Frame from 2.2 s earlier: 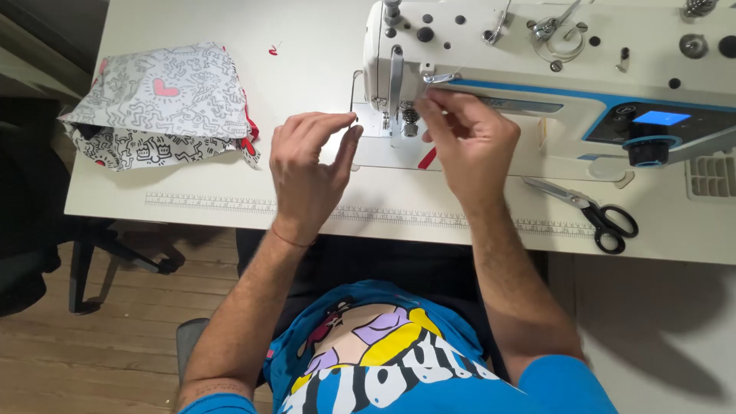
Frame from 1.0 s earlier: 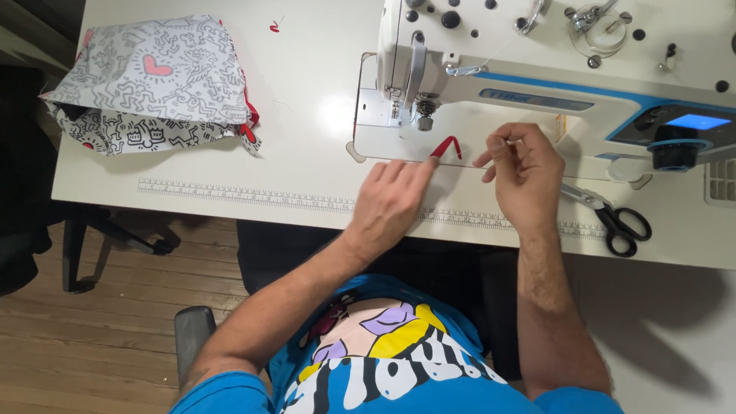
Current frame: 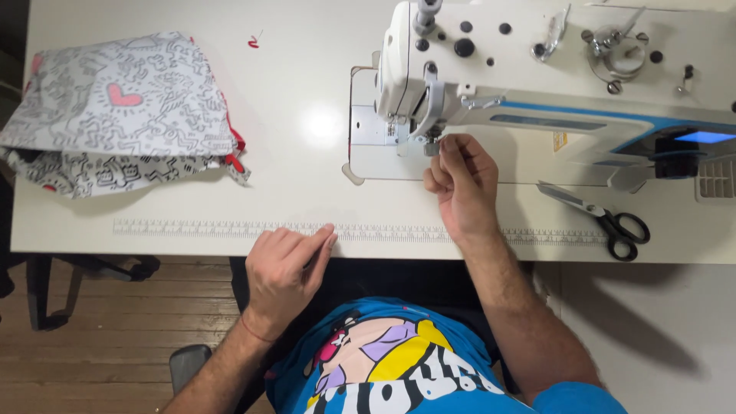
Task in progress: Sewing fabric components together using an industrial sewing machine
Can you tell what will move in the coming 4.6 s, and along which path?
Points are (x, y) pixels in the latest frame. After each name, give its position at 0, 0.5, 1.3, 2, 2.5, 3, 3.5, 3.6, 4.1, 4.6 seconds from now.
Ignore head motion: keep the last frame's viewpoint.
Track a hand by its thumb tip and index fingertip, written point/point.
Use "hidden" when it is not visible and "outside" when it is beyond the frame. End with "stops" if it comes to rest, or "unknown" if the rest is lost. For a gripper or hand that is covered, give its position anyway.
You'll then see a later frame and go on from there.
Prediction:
white sewing thread: (446, 139) (458, 147) (465, 163) (452, 196) (446, 196) (446, 179) (368, 167) (370, 169) (391, 184) (423, 187)
left hand: (333, 236)/(334, 230) (340, 215)/(335, 210) (443, 129)/(429, 161) (421, 152)/(443, 183) (427, 163)/(431, 183) (393, 145)/(395, 158) (364, 144)/(364, 160) (366, 144)/(368, 158) (373, 182)/(368, 190) (433, 218)/(429, 213)
right hand: (445, 144)/(440, 146) (450, 153)/(448, 166) (463, 177)/(484, 201) (444, 204)/(446, 189) (430, 192)/(428, 189) (406, 190)/(407, 198) (373, 180)/(369, 189) (375, 185)/(374, 192) (408, 187)/(403, 182) (419, 158)/(400, 160)

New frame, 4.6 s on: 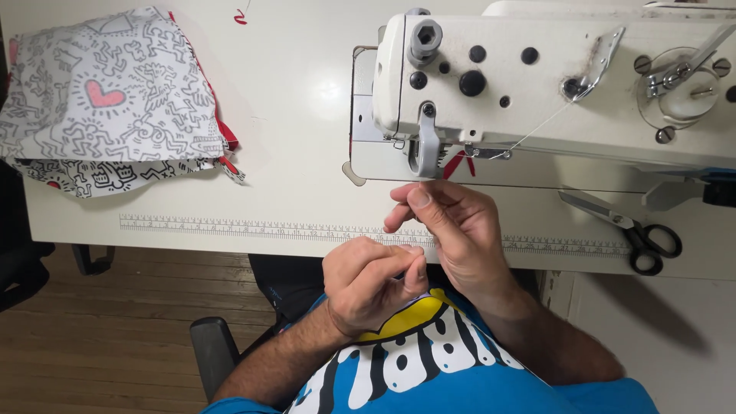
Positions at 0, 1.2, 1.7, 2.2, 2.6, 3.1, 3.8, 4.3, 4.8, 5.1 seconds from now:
white sewing thread: (416, 224) (438, 269) (457, 179) (438, 199) (378, 216) (376, 194) (483, 240) (532, 178) (541, 176) (535, 158)
left hand: (424, 259)/(420, 255) (432, 292)/(424, 283) (428, 180)/(397, 189) (436, 183)/(410, 190) (401, 175)/(391, 178) (371, 156)/(373, 173) (475, 214)/(469, 220) (409, 168)/(409, 178) (416, 163)/(399, 180) (418, 169)/(403, 184)
right hand: (414, 192)/(394, 188) (455, 216)/(445, 204) (475, 185)/(459, 192) (456, 217)/(437, 221) (376, 240)/(362, 248) (385, 228)/(369, 240) (535, 310)/(514, 305) (638, 235)/(588, 228) (648, 228)/(596, 219) (621, 206)/(569, 194)

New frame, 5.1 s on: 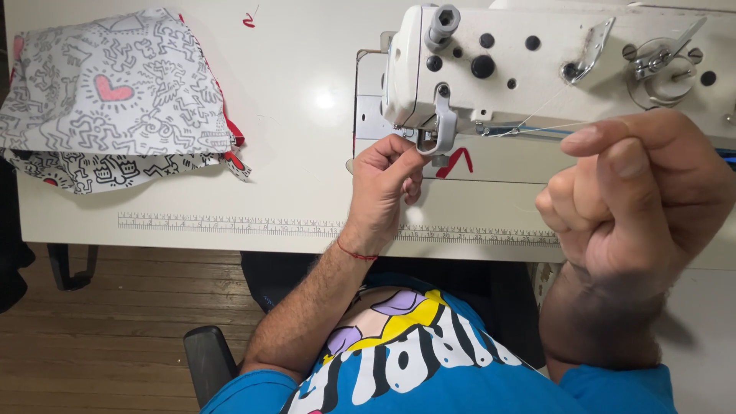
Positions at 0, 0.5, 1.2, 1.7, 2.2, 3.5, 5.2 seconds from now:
black-handled scissors: (614, 206) (614, 206) (614, 206) (614, 206) (614, 206) (467, 328) (637, 223)
white sewing thread: (541, 129) (546, 145) (436, 121) (505, 165) (628, 284) (363, 360) (388, 246)
left hand: (425, 154)/(411, 168) (423, 151)/(409, 168) (423, 150)/(412, 177) (437, 191)/(422, 147) outside outside/(371, 413) (382, 280)/(381, 280)
right hand: (627, 151)/(577, 150) (645, 171)/(591, 171) (495, 83)/(458, 93) (595, 183)/(556, 179) outside (499, 382)/(502, 351) unknown

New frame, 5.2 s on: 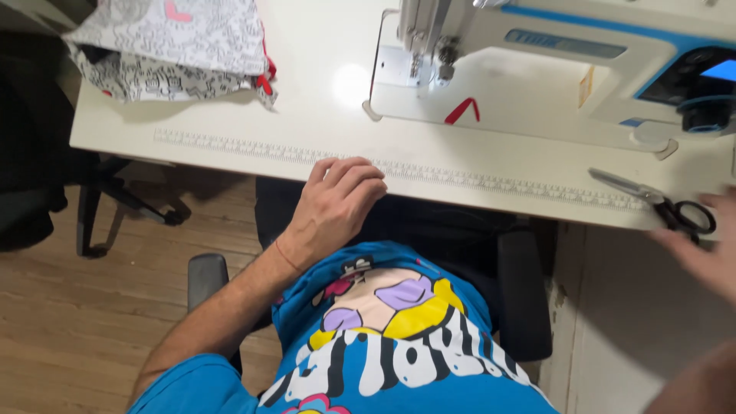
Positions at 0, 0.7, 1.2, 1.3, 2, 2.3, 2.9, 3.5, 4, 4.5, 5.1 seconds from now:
white sewing thread: (392, 155) (460, 72) (473, 1) (465, 3) outside outside outside (433, 12) (443, 30) (452, 26) (425, 2)
left hand: (384, 188)/(383, 191) (462, 62)/(456, 64) outside outside outside outside outside (422, 12)/outside outside outside (390, 4)/outside

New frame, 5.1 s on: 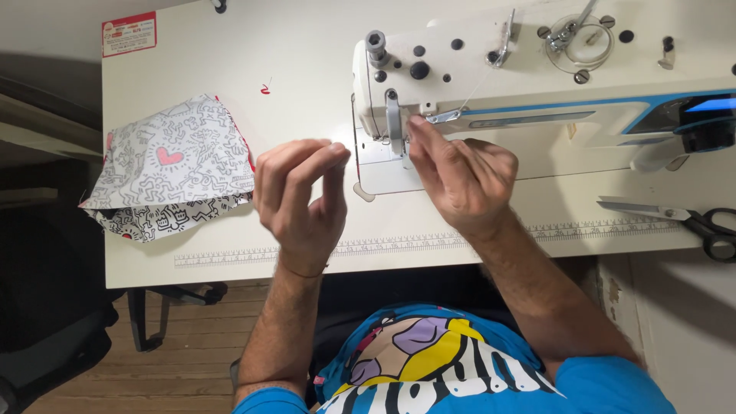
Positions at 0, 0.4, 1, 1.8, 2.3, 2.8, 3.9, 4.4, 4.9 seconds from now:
white sewing thread: (374, 136) (377, 150) (506, 166) (437, 184) (445, 187) (483, 237) (419, 128) (405, 118) (405, 113)
left hand: (341, 146)/(343, 145) (324, 154)/(326, 152) (390, 180)/(391, 178) (403, 188)/(391, 194) (410, 201)/(390, 200) (481, 283)/(446, 223) (380, 152)/(370, 147) (383, 124)/(374, 117) (386, 118)/(388, 111)
right hand: (412, 132)/(413, 126) (444, 159)/(450, 156) (513, 149)/(513, 141) (475, 177)/(470, 176) (504, 207)/(515, 195) (521, 227)/(527, 217) (415, 127)/(427, 118) (404, 112)/(422, 113) (402, 114)/(430, 109)

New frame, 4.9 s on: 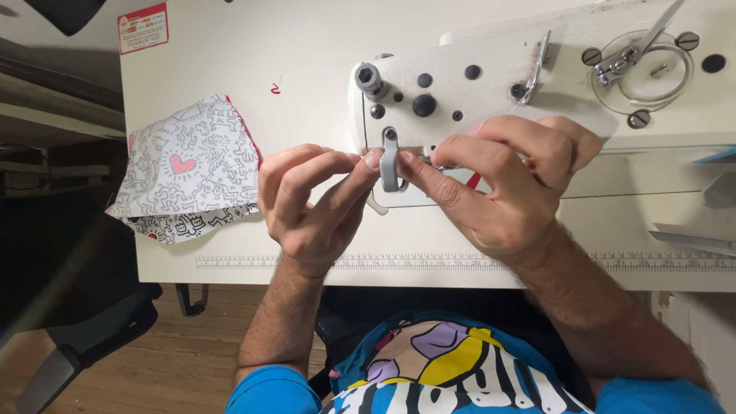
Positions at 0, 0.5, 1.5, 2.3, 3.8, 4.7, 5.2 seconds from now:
white sewing thread: (398, 158) (347, 176) (329, 188) (345, 197) (379, 191) (350, 191) (350, 206)
left hand: (377, 160)/(376, 158) (311, 185)/(316, 187) (223, 207)/(225, 201) (308, 215)/(312, 205) (340, 209)/(369, 197) (312, 201)/(324, 197) (330, 215)/(342, 222)
right hand: (394, 158)/(427, 152) (474, 200)/(494, 188) (435, 229)/(431, 216) (360, 194)/(337, 186) (366, 202)/(362, 221) (329, 239)/(319, 245) (360, 204)/(340, 183)

